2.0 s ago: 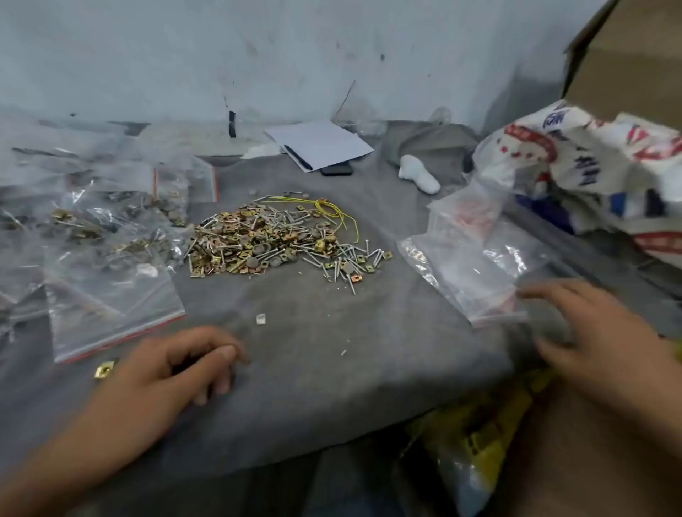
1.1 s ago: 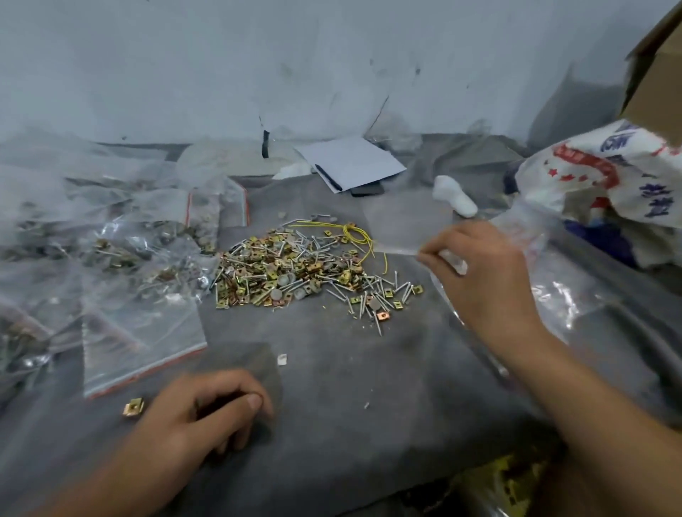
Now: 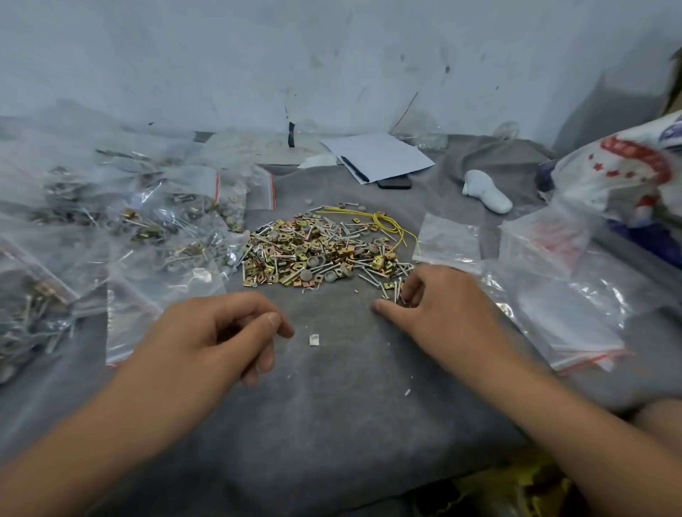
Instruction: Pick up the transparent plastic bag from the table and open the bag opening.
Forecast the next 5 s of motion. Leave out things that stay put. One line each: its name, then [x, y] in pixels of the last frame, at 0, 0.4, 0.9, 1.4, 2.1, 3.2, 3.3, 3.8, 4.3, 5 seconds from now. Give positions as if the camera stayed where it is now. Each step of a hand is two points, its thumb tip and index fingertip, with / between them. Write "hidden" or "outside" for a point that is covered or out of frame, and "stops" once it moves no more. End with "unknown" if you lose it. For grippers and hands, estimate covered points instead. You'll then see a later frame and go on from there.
small clear zip bag: [448, 242] [448, 242] [448, 242] [448, 242] [448, 242] [372, 257] [351, 282] [351, 283] [346, 311] [319, 310]
first bunch of silver screws: hidden [394, 284] [377, 287] [292, 310] [308, 306] [361, 322] [373, 346] [361, 335] [350, 325] hidden
left hand: [272, 317]/[291, 330] [281, 319]/[297, 331] [295, 308]/[301, 320] [292, 295]/[314, 297] [318, 314]/[336, 307] [334, 328]/[358, 310] [337, 342]/[364, 332] [335, 328]/[358, 332] [340, 346]/[343, 335] [312, 347]/[308, 338]
right hand: [376, 302]/[407, 304] [401, 286]/[408, 298] [376, 290]/[382, 300] [351, 296]/[353, 305] [326, 314]/[324, 320] [365, 310]/[386, 305] [363, 329]/[370, 315] [361, 334]/[365, 321] [363, 310]/[371, 304] [318, 341]/[326, 339]

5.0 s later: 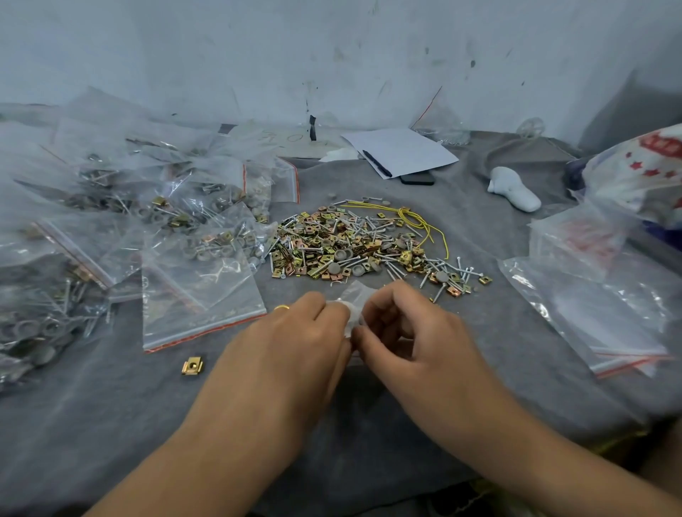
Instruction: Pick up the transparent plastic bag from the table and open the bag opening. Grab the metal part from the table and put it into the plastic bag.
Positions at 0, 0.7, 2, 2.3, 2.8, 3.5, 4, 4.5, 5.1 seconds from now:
small clear zip bag: [353, 303] [363, 295] [315, 313] [314, 311] [327, 332] [339, 306] [354, 307] [337, 302] [355, 337]
second bunch of silver screws: hidden hidden [451, 273] [446, 276] [448, 283] [397, 271] [362, 308] [338, 300] hidden
left hand: [349, 339]/[343, 331] [367, 323]/[360, 323] [356, 329]/[331, 352] [356, 331]/[334, 353] [333, 318]/[333, 309] [337, 290]/[326, 298] [349, 296]/[349, 297] [327, 281]/[327, 284] [378, 352]/[362, 364]
right hand: [356, 333]/[365, 332] [372, 313]/[378, 321] [455, 281]/[459, 289] [444, 282]/[455, 292] [453, 287]/[461, 297] [406, 283]/[412, 282] [379, 310]/[386, 307] [383, 267]/[381, 261] [427, 285]/[428, 286]

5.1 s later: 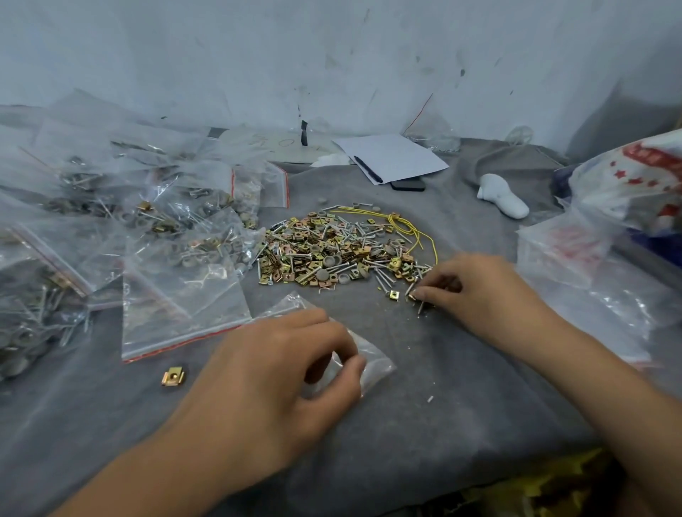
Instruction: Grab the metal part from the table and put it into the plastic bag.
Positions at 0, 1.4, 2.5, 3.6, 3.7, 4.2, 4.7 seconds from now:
small clear zip bag: [341, 346] [318, 377] stops
handful of grey round caps: hidden [318, 298] [314, 300] [299, 294] [286, 289] [266, 287] [280, 294]
left hand: [363, 363]/[347, 375] [314, 306]/[313, 290] [308, 301]/[311, 298] [300, 290]/[305, 297] [288, 281]/[299, 293] [260, 281]/[285, 294] [275, 288]/[296, 295]
right hand: [416, 293]/[416, 293] [327, 301]/[320, 289] [317, 302]/[333, 278] [331, 270]/[328, 262] [331, 281]/[321, 271] [339, 290]/[315, 272] [338, 293]/[330, 279]

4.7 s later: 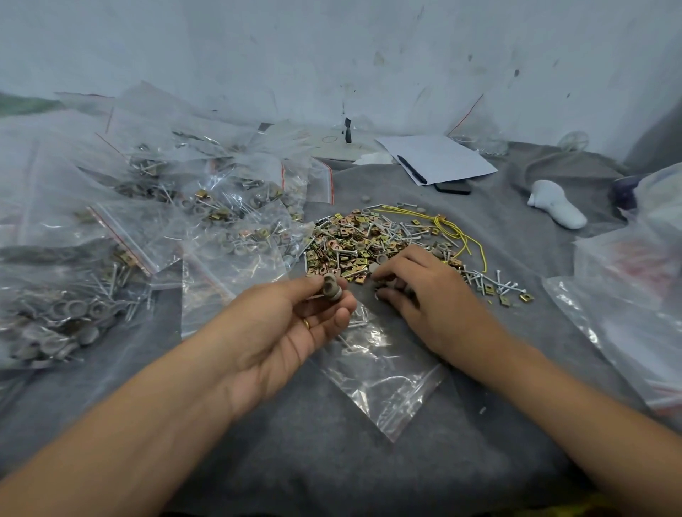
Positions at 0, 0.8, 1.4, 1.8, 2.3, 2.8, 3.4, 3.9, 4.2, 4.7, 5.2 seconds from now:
handful of grey round caps: [331, 288] [338, 305] [342, 284] [345, 305] [342, 291] [338, 305] [334, 302] [305, 312] [316, 307] [319, 316] [319, 320]
left hand: [327, 282]/[348, 290] [337, 288]/[364, 296] [347, 326]/[360, 280] [334, 302]/[371, 284] [349, 298]/[363, 275] [352, 298]/[358, 278] [310, 276]/[355, 279] [301, 284]/[331, 281] [336, 308]/[349, 281] [343, 293]/[345, 309] [345, 295]/[356, 299]
right hand: [385, 292]/[377, 278] [390, 266]/[377, 256] [383, 294]/[378, 286] [361, 306]/[365, 281] [465, 222]/[463, 224] [491, 228]/[477, 237] [484, 235]/[470, 244] [391, 279]/[368, 253] [402, 287]/[381, 269] [398, 262]/[405, 250] [434, 422]/[409, 368]

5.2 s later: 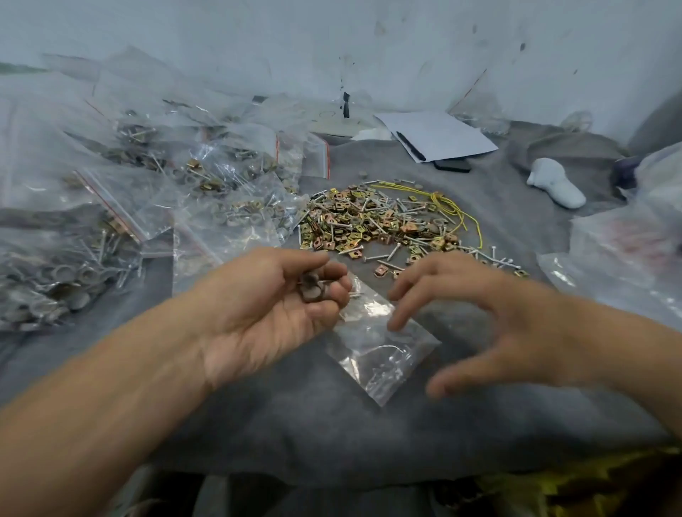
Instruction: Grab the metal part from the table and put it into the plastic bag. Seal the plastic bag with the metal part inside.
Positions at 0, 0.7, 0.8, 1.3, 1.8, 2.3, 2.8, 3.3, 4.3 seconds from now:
small clear zip bag: [375, 341] [322, 285] [330, 288] [371, 335] [379, 340] [374, 311] [354, 312] [351, 311] [350, 300]
left hand: [338, 263]/[348, 268] [335, 334]/[357, 359] [328, 358]/[383, 348] [362, 317]/[382, 331] [354, 316]/[371, 326] [340, 317]/[362, 320] [355, 308]/[367, 286] [355, 326]/[358, 301] [361, 338]/[357, 292]
right hand: [423, 386]/[399, 335] [356, 341]/[364, 315] [361, 342]/[364, 315] [360, 347]/[361, 310] [364, 332]/[367, 304] [366, 307]/[380, 283] [360, 307]/[372, 278] [359, 314]/[372, 283] [382, 302]/[395, 265]

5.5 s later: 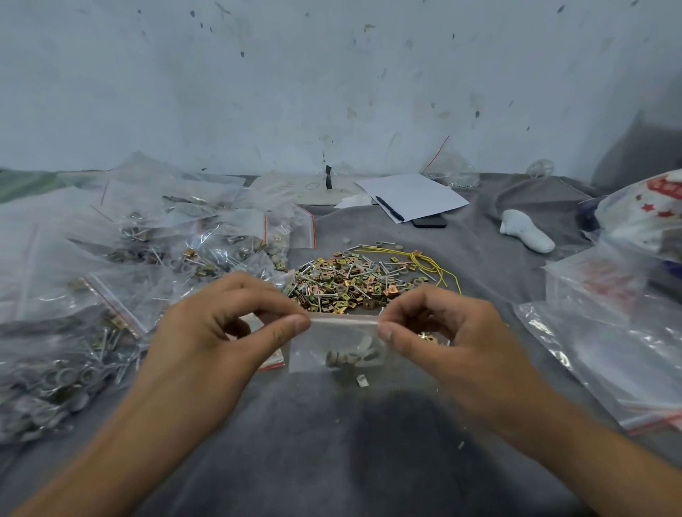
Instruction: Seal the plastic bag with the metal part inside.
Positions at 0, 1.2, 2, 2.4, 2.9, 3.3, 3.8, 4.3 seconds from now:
small clear zip bag: [339, 343] [359, 339] [350, 349] [341, 349] [342, 351] [353, 357] [352, 360] [359, 366]
handful of grey round caps: [350, 357] [363, 388] [339, 397] [324, 393] [322, 398] [347, 402] [342, 406] [351, 415]
left hand: [307, 327]/[306, 320] [337, 295]/[337, 283] [334, 296]/[339, 292] [336, 302]/[339, 296] [335, 298]/[335, 304] [348, 313]/[348, 299] [351, 316]/[351, 303] [356, 318]/[348, 307]
right hand: [381, 335]/[385, 331] [376, 288]/[370, 277] [381, 293]/[371, 289] [374, 309]/[370, 295] [360, 317]/[368, 303] [365, 313]/[371, 300] [366, 319]/[371, 304] [383, 330]/[386, 316]

